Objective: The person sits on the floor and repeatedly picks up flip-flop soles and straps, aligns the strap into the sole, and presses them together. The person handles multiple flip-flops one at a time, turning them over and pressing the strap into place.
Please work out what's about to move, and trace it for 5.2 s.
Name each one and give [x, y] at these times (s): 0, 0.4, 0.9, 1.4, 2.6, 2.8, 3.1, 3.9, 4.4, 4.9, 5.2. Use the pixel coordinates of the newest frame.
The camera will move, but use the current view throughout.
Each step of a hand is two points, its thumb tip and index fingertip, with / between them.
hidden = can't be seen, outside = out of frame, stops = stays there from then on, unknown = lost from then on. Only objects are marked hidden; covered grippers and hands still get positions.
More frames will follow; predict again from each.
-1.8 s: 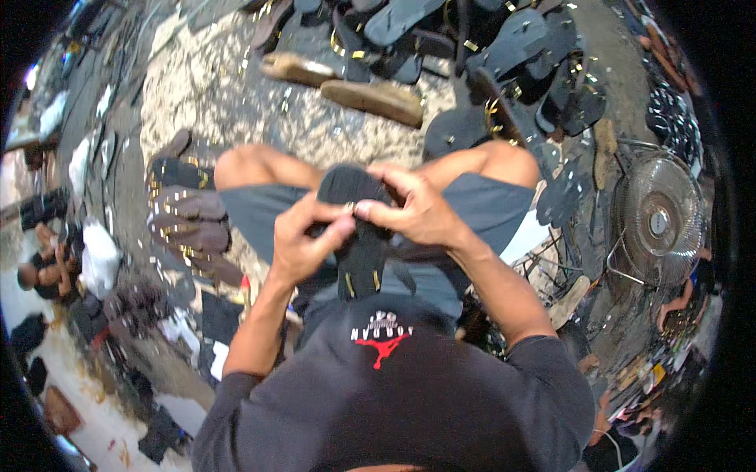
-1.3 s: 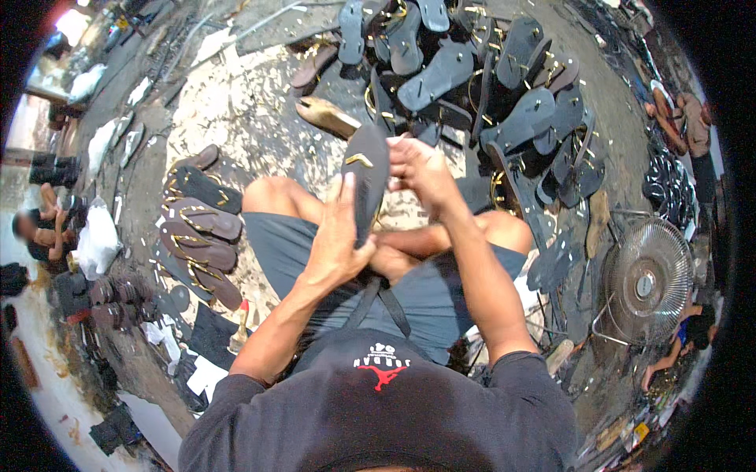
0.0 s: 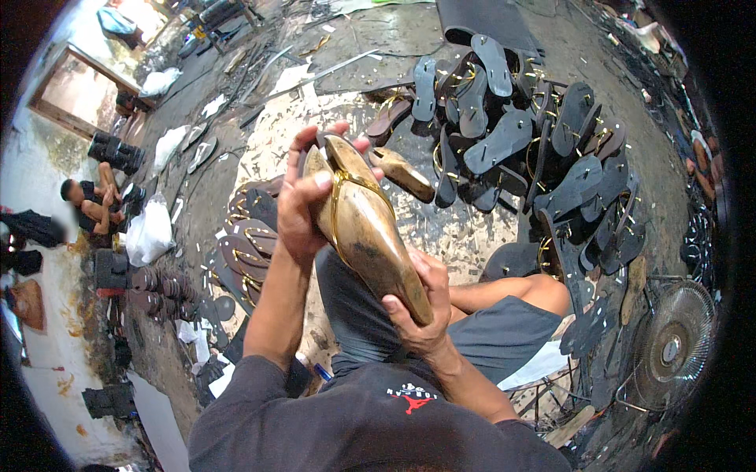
brown flip-flop with gold strap: [325, 201] [341, 187] [410, 197] [406, 196] [230, 252] hidden hidden hidden hidden hidden hidden
brown flip-flop with gold strap: [499, 139] [499, 139] [499, 139] [499, 139] [499, 139] [499, 139] [471, 142] [399, 316] [357, 242] [308, 244] [345, 221]
wooden shoe last: [372, 230] [373, 211] [382, 228] hidden [408, 229] [437, 227] [437, 227] [437, 227] [437, 227] [423, 230] [408, 241]
left hand: [325, 177]/[316, 121] [377, 215]/[333, 176] [329, 253]/[365, 170] [400, 249]/[380, 197] [214, 249]/[225, 240] [196, 288]/[194, 290] [254, 216]/[249, 200] [409, 292]/[403, 260] [367, 278]/[357, 243] [295, 257]/[296, 244] [329, 238]/[333, 224]
right hand: [382, 298]/[411, 258] [381, 268]/[402, 233] [460, 281]/[379, 285] [403, 277]/[420, 228] [424, 245]/[434, 234] [474, 182]/[470, 192] [463, 163]/[455, 164] [421, 291]/[421, 271] [447, 205]/[455, 190] [437, 252]/[451, 216] [422, 253]/[426, 233]

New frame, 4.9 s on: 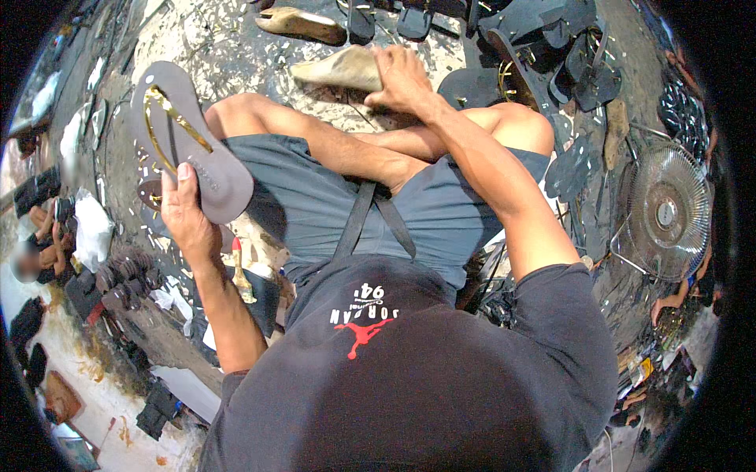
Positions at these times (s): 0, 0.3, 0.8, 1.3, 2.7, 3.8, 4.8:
brown flip-flop with gold strap: [191, 142] [223, 93] [205, 52] [185, 101] [290, 78] [160, 65] hidden
wooden shoe last: [343, 71] [323, 87] [273, 80] [224, 90] hidden [214, 56] [368, 48]
left hand: [183, 166]/[185, 149] [211, 122]/[216, 103] [251, 114]/[224, 84] [146, 58]/[177, 11] [254, 140]/[264, 83] [155, 89]/[192, 59] [226, 28]/[205, 10]
right hand: [373, 95]/[378, 51] [351, 99]/[350, 76] [323, 156]/[336, 100] [294, 168]/[314, 102] [344, 167]/[339, 96] [262, 81]/[271, 54] [367, 31]/[367, 28]

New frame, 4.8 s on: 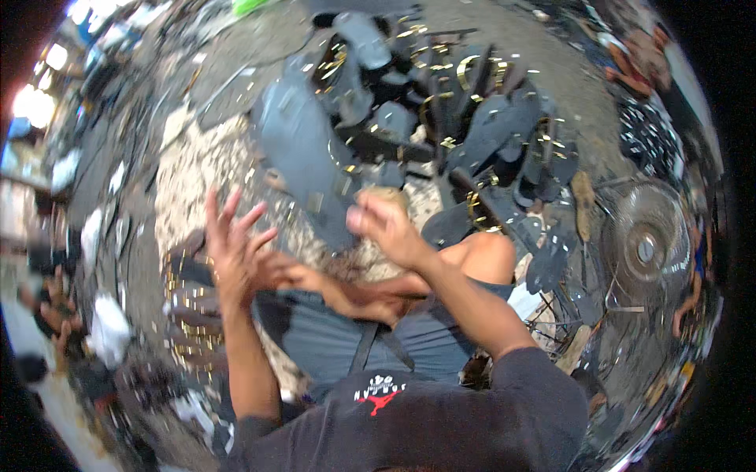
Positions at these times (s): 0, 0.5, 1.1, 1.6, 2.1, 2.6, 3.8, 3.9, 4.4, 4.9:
brown flip-flop with gold strap: [305, 159] [346, 332] [224, 274] [187, 213] [168, 295] [251, 297] [323, 357] [328, 358] [294, 309] [297, 283]
wooden shoe last: [294, 197] [294, 197] [294, 181] [265, 253] [237, 286] [304, 325] [352, 376] [357, 372] [333, 358] [263, 335]
left hand: [247, 222]/[224, 193] [342, 306]/[336, 291] [264, 299]/[244, 272] [224, 252]/[209, 237] [145, 266]/[158, 225] [326, 328]/[272, 293] [312, 367]/[352, 357] [318, 370]/[360, 363] [320, 362]/[275, 306] [257, 310]/[252, 246]
right hand: [350, 218]/[350, 210] [353, 298]/[351, 294] [303, 186]/[310, 160] [302, 280]/[298, 251] [295, 323]/[289, 281] [291, 300]/[286, 264] [363, 261]/[328, 275] [377, 264]/[341, 276] [309, 263]/[311, 270] [366, 307]/[300, 317]

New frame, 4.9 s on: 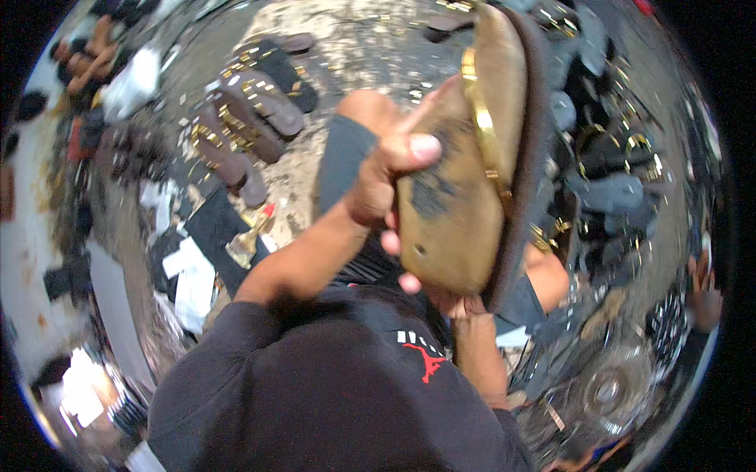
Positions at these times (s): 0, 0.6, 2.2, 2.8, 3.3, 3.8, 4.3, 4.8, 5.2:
brown flip-flop with gold strap: [526, 159] [452, 132] [450, 109] [288, 58] [270, 69] stops
brown flip-flop with gold strap: [543, 120] [543, 120] [543, 120] [543, 120] [528, 119] [437, 211] [447, 206] [380, 103] [394, 47]
wooden shoe last: [461, 171] hidden hidden [466, 119] [481, 141] [481, 141] [481, 141] [443, 142] [441, 143]
left hand: [427, 139]/[437, 81] [431, 185]/[430, 140] [426, 138]/[426, 120] [255, 46]/[268, 44] [359, 62]/[362, 51] [455, 185]/[464, 167] [467, 204]/[442, 126] [379, 119]/[379, 98] [384, 112]/[384, 81]
right hand: [517, 235]/[423, 184] [447, 192]/[460, 154] [500, 141]/[475, 124] [439, 150]/[458, 127] [540, 157]/[543, 153] [475, 209]/[473, 189] [490, 184]/[490, 174] [451, 162]/[460, 147] [433, 203]/[452, 166]

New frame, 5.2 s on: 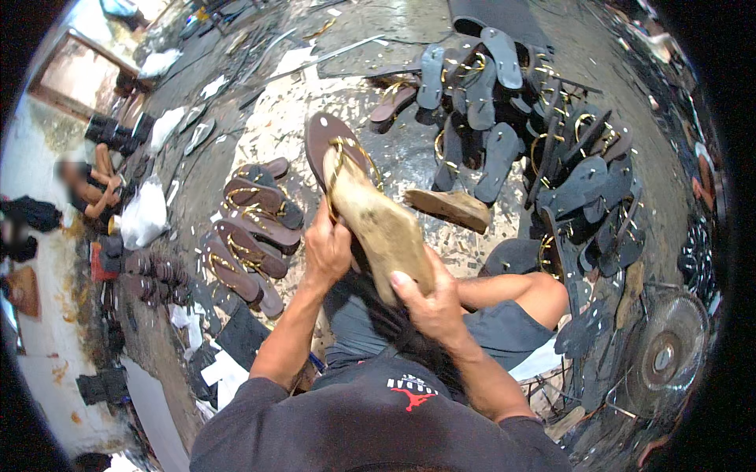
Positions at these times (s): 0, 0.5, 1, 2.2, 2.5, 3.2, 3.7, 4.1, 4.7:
brown flip-flop with gold strap: [337, 159] [315, 189] [412, 296] [388, 301] [369, 243] [405, 211] [399, 214] [371, 190] hidden
wooden shoe last: [380, 230] [364, 223] [369, 313] [410, 333] [399, 303] hidden hidden [388, 188] [431, 232]
left hand: [341, 218]/[335, 192] [273, 153]/[296, 124] [353, 338]/[340, 274] [344, 341]/[372, 343] [401, 345]/[355, 256] [395, 255]/[394, 220] [405, 269]/[391, 222] [338, 224]/[339, 180] [190, 217]/[185, 223]
right hand: [396, 277]/[406, 241] [370, 284]/[401, 242] [417, 316]/[395, 337] [444, 246]/[402, 244] [407, 228]/[391, 229] [418, 272]/[427, 228] [412, 256]/[418, 224] [383, 248]/[415, 201] [519, 214]/[533, 213]

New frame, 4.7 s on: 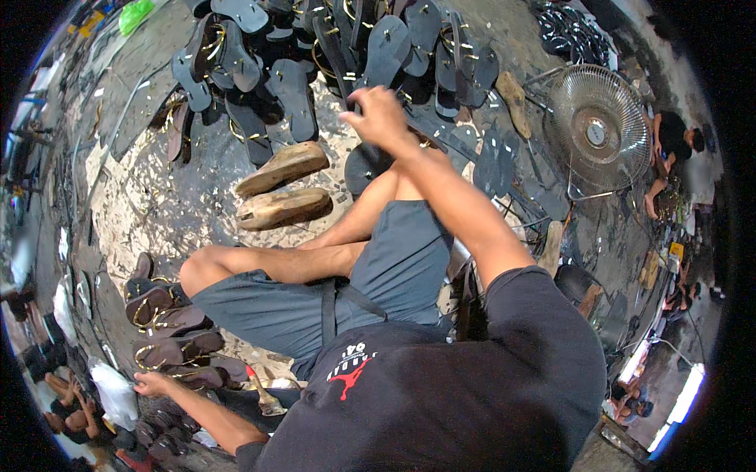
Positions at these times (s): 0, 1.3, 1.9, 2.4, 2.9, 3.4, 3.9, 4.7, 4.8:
brown flip-flop with gold strap: [385, 53] [325, 280] [332, 279] [334, 280] [227, 269] [200, 268] [172, 249] [305, 271] [302, 270]
wooden shoe last: [283, 209] [283, 209] [283, 209] [283, 209] [283, 209] [273, 206] [213, 260] [277, 317] [276, 314]
left hand: [132, 366]/[135, 372] [303, 287]/[284, 262] [321, 309]/[295, 278] [294, 275]/[261, 257] [235, 292]/[217, 272] [182, 297]/[182, 282] [170, 306]/[155, 261] [244, 348]/[210, 285] [246, 347]/[214, 279]
right hand: [344, 123]/[357, 111] [289, 261]/[290, 259] [305, 278]/[288, 260] [308, 269]/[290, 257] [286, 136]/[290, 130] [289, 220]/[282, 199] [258, 296]/[242, 244] [301, 283]/[311, 301] [305, 279]/[322, 310]

